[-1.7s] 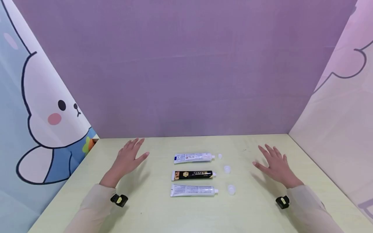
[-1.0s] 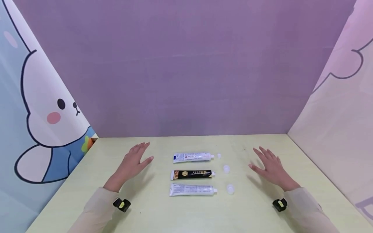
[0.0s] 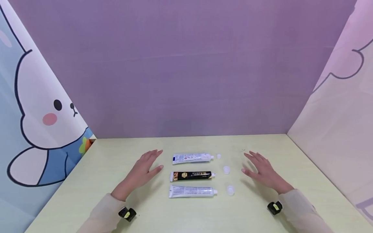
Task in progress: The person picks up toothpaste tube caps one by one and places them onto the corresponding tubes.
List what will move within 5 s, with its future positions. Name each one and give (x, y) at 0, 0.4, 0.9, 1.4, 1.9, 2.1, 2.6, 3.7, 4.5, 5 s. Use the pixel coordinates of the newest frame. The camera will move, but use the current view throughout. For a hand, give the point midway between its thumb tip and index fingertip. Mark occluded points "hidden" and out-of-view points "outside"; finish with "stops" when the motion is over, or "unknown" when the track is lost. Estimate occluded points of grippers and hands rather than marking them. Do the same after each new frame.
left hand: (161, 159) (165, 161) (171, 165) (177, 172) (183, 180) (184, 182) (186, 190) (188, 192) (187, 193) (186, 196)
right hand: (243, 162) (238, 167) (234, 172) (231, 179) (230, 185) (230, 187) (229, 190) (229, 193) stops

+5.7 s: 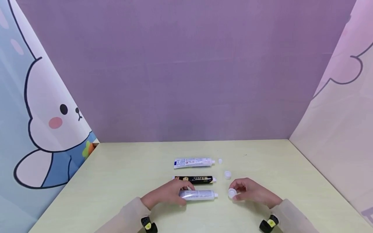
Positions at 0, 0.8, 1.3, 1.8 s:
white toothpaste tube: (194, 195) (190, 187) (188, 176) (186, 170)
white toothpaste cap: (232, 194) (229, 187) (228, 177) (225, 173)
left hand: (188, 198) (187, 190) (184, 180) (183, 173)
right hand: (232, 196) (229, 190) (227, 181) (224, 177)

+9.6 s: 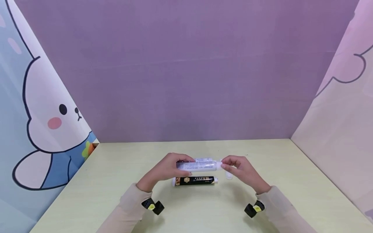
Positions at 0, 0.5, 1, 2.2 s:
right hand: (220, 166) (222, 165) (223, 158) (219, 167)

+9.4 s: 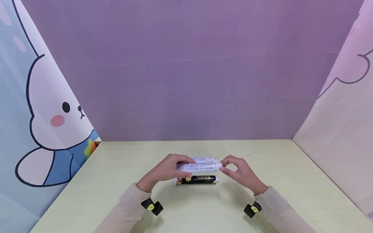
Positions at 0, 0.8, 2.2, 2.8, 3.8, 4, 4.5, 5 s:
white toothpaste tube: (195, 168) (196, 167) (197, 169) (196, 175) (195, 183) (195, 184) (195, 187) (195, 189)
white toothpaste cap: (219, 167) (220, 167) (222, 169) (220, 174) (218, 183) (219, 184) (218, 185) (218, 189)
left hand: (193, 171) (193, 170) (195, 173) (193, 178) (191, 187) (191, 188) (190, 190) (190, 193)
right hand: (219, 169) (218, 170) (221, 171) (222, 173) (226, 171) (228, 171) stops

